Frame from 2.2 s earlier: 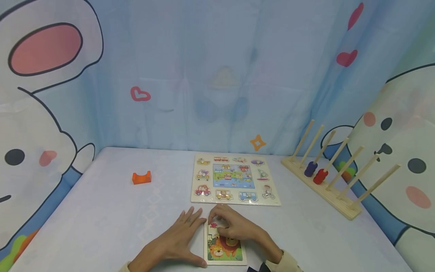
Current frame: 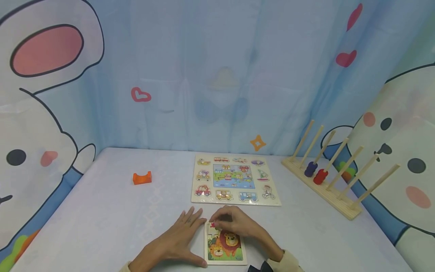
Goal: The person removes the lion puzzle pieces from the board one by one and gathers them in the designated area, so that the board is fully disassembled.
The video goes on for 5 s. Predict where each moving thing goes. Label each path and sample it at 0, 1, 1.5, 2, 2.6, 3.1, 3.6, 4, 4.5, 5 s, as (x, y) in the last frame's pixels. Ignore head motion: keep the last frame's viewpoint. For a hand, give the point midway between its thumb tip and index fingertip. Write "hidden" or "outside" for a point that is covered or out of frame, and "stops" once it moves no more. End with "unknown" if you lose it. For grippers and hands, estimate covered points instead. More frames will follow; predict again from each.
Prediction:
cream jigsaw piece with pink butterfly: (214, 227) (215, 227) (224, 217) (253, 225) (251, 226) hidden hidden hidden hidden hidden
right hand: (224, 220) (225, 219) (235, 208) (262, 217) (260, 216) (241, 218) (234, 227) stops

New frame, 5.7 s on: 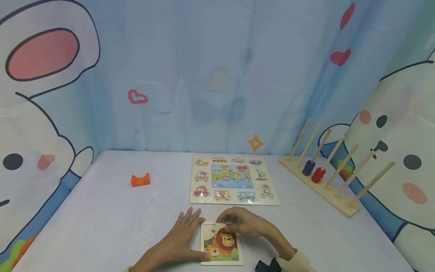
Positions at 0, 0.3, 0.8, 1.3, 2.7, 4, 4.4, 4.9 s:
cream jigsaw piece with brown mane patch: (220, 227) (220, 228) (220, 228) (220, 227) (265, 226) (265, 227) hidden hidden
right hand: (231, 223) (231, 225) (230, 225) (231, 225) (277, 222) (278, 218) (250, 216) (238, 228)

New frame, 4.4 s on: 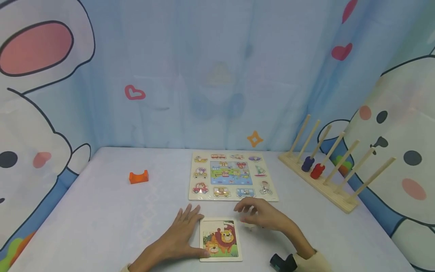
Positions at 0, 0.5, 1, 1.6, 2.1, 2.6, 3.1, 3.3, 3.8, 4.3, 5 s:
jigsaw piece with lion mane and green leaf: (229, 226) (229, 226) (229, 226) (229, 226) (230, 226) (230, 226) (229, 225) (230, 226) (230, 226) (230, 225) (239, 219)
right hand: (249, 213) (237, 225) (238, 229) (239, 229) (239, 230) (237, 229) (237, 222) (238, 222) (238, 223) (240, 219) (249, 211)

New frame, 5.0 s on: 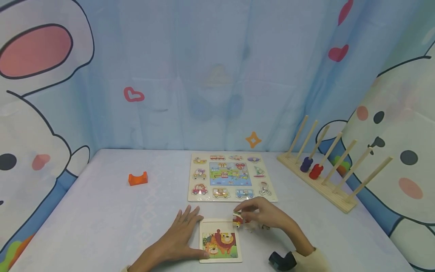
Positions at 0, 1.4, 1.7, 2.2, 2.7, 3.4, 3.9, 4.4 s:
jigsaw piece with lion mane and green leaf: (238, 220) (280, 224) stops
right hand: (249, 211) (290, 216) (290, 215) (274, 207) (231, 222) (225, 233) stops

